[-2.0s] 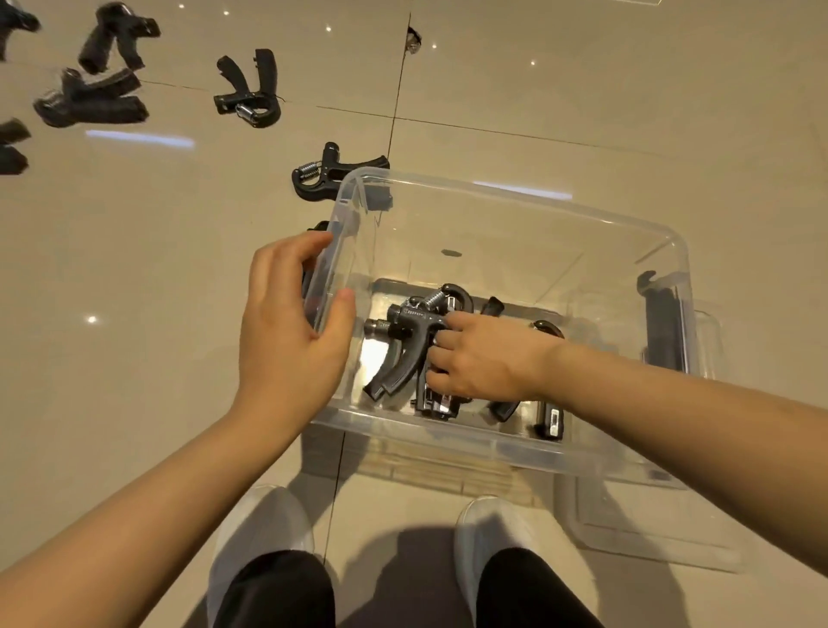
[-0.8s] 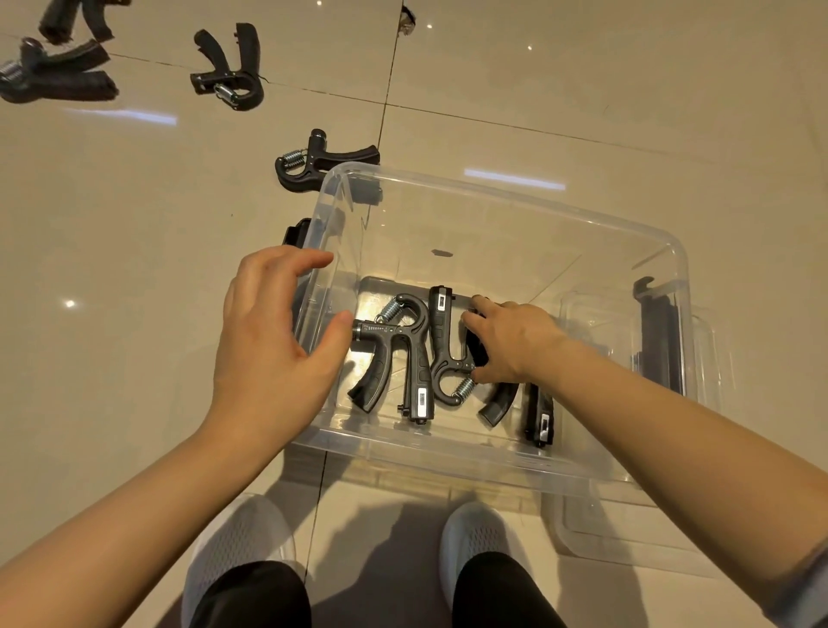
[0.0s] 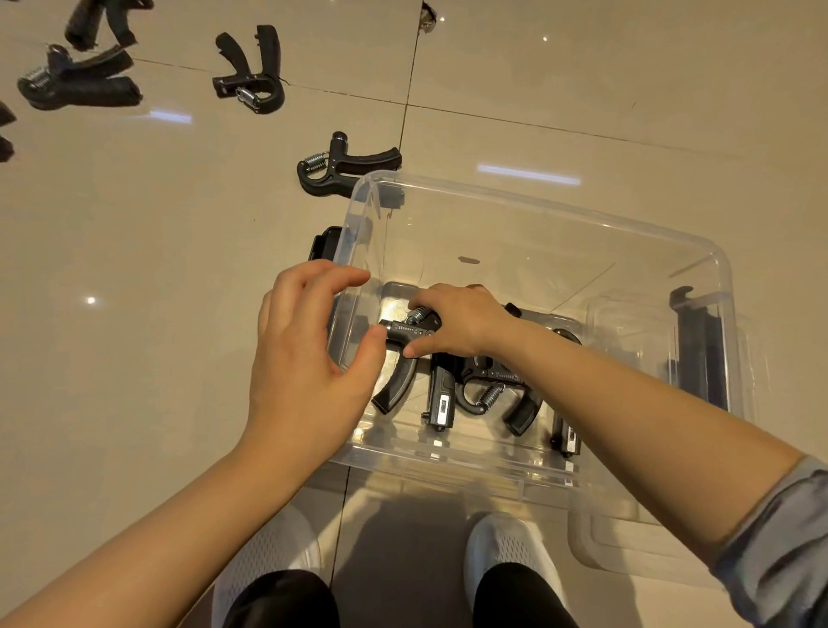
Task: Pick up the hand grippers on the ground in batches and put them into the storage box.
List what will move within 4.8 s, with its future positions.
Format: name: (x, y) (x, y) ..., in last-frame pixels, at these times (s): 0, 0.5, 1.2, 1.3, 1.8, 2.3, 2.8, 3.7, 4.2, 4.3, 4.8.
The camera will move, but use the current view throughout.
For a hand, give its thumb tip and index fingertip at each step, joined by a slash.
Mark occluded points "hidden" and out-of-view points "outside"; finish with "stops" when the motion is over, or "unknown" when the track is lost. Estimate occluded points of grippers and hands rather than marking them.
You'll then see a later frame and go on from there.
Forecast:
left hand: (379, 324)/(372, 268) (379, 324)/(371, 271) (377, 325)/(370, 271) (381, 328)/(374, 271) (383, 329)/(380, 276) (298, 324)/(319, 291) unknown
right hand: (400, 349)/(408, 298) (401, 354)/(398, 302) (413, 324)/(414, 268) (458, 338)/(451, 290) (528, 420)/(531, 338) (497, 417)/(471, 310) unknown

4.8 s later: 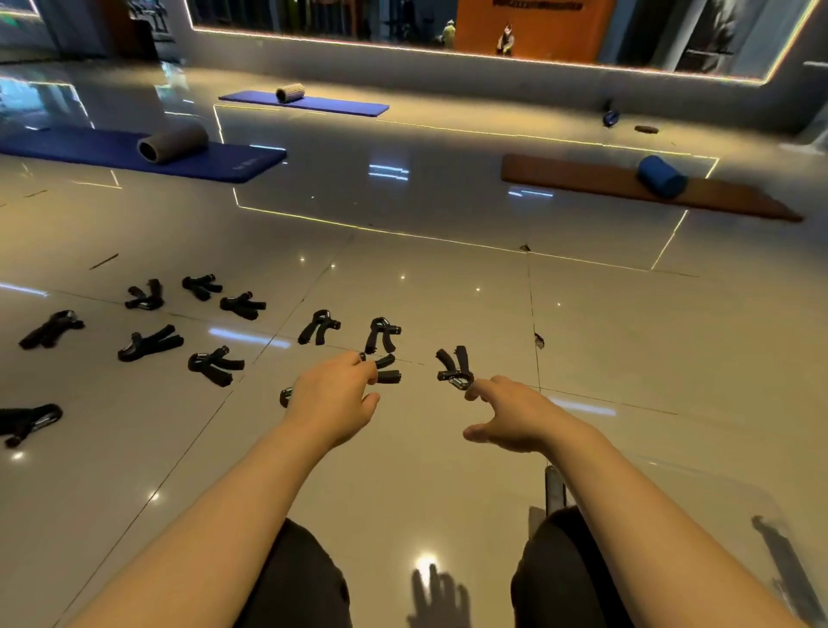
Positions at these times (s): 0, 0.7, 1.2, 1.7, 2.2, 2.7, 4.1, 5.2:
black hand gripper: (522, 429) (522, 429) (522, 429) (522, 429) (517, 429) (513, 432) (514, 437) (505, 427)
black hand gripper: (455, 369) (455, 369) (455, 369) (455, 369) (455, 369) (457, 369) (440, 445) (435, 438)
left hand: (381, 387)/(375, 373) (519, 440)/(510, 423) (478, 442)/(483, 421) (439, 465)/(449, 413) (446, 450)/(447, 399) (474, 402)/(471, 373) (423, 446)/(437, 415) (453, 447)/(452, 417)
right hand: (462, 430)/(463, 391) (581, 535)/(585, 475) (533, 491)/(521, 456) (501, 460)/(496, 432) (525, 441)/(528, 420) (529, 439)/(524, 420) (526, 445)/(525, 422) (506, 442)/(506, 411)

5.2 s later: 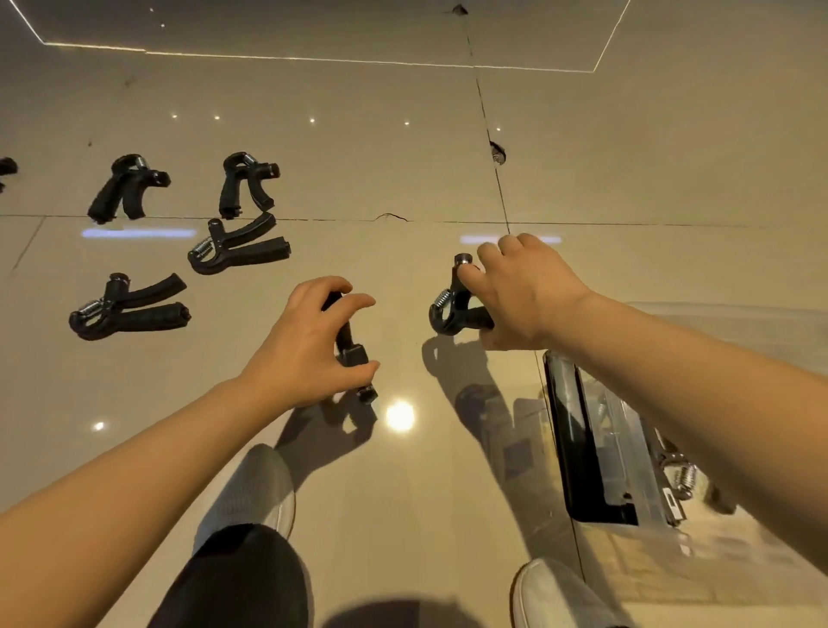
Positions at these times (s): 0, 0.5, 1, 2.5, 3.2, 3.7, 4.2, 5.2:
black hand gripper: (468, 300) (714, 346) outside outside outside (796, 455) (813, 434) outside
black hand gripper: (348, 344) (540, 329) (750, 405) (658, 426) (666, 418) (667, 419) (668, 408) (671, 408)
left hand: (377, 363)/(371, 304) (624, 380)/(581, 284) (795, 474)/(782, 400) (736, 472)/(687, 386) (723, 465)/(691, 396) (726, 467)/(689, 397) (726, 454)/(701, 391) (732, 455)/(700, 393)
right hand: (473, 328)/(466, 272) (689, 379)/(711, 309) outside (818, 514)/(820, 481) (733, 455)/(740, 425) (712, 475)/(714, 430) (727, 441)/(728, 423) (715, 496)/(695, 439)

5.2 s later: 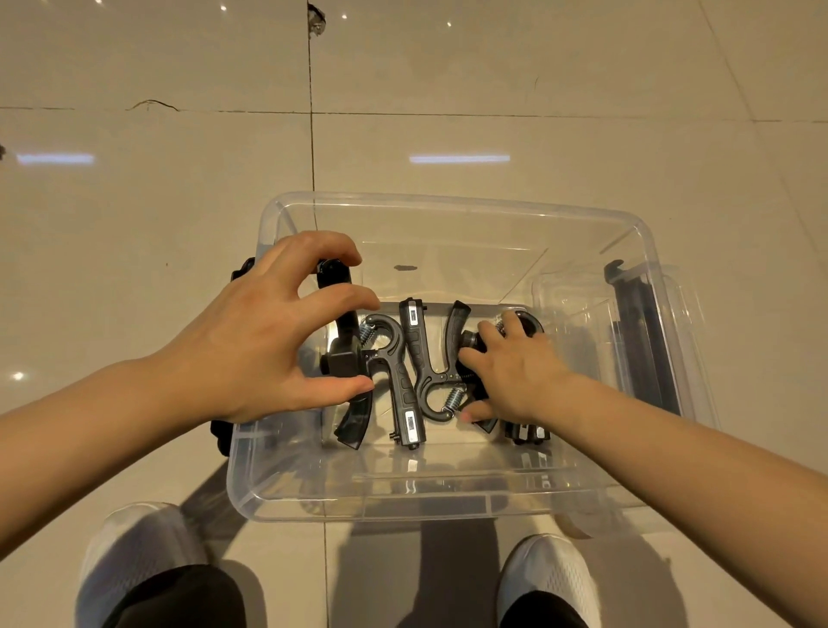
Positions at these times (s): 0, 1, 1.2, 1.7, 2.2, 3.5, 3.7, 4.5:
black hand gripper: (343, 324) (342, 323) (344, 328) (375, 330) (442, 358) stops
left hand: (371, 374)/(372, 303) (369, 375)/(372, 302) (371, 374)/(371, 295) (387, 376)/(380, 255) (373, 336)/(371, 275) (369, 333)/(360, 277) (369, 331)/(358, 278) (378, 340)/(371, 262)
right hand: (459, 413)/(467, 355) (480, 431)/(461, 319) (467, 421)/(460, 311) (384, 356)/(372, 324) (464, 315)/(458, 289) (422, 430)/(432, 349) (425, 426)/(435, 360) (432, 416)/(437, 313)

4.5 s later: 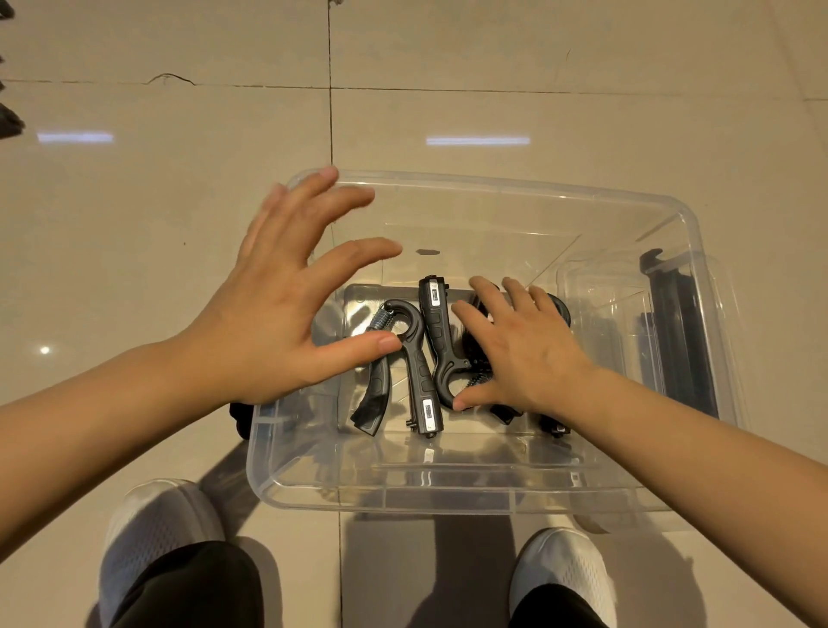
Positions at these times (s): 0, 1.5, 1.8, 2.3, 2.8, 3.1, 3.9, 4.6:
black hand gripper: (536, 352) (538, 359) (542, 358) (611, 549) hidden hidden hidden hidden
left hand: (401, 327)/(395, 245) (404, 341)/(404, 230) (405, 342)/(405, 237) unknown
right hand: (450, 405)/(457, 300) (496, 428)/(510, 327) (501, 427)/(506, 317) (589, 494)/(555, 363) unknown

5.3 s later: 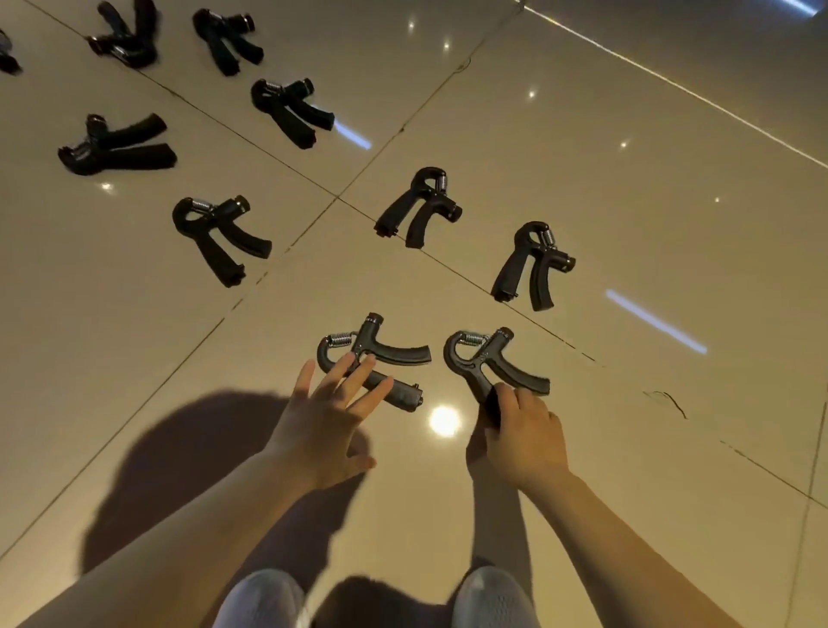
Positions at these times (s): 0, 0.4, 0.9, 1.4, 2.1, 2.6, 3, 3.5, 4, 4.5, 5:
black hand gripper: (369, 363) (368, 360) (373, 365) (400, 348) (392, 341) hidden hidden hidden hidden hidden hidden
black hand gripper: (492, 368) (481, 395) (481, 397) (491, 358) (487, 352) (803, 321) hidden outside hidden hidden hidden
left hand: (383, 455)/(392, 367) (397, 456)/(424, 375) (415, 416)/(437, 354) (431, 387)/(415, 318) (436, 360)/(422, 306) unknown
right hand: (490, 424)/(495, 390) (501, 463)/(515, 382) (492, 449)/(510, 382) (469, 356)/(492, 333) (460, 350)/(480, 321) unknown

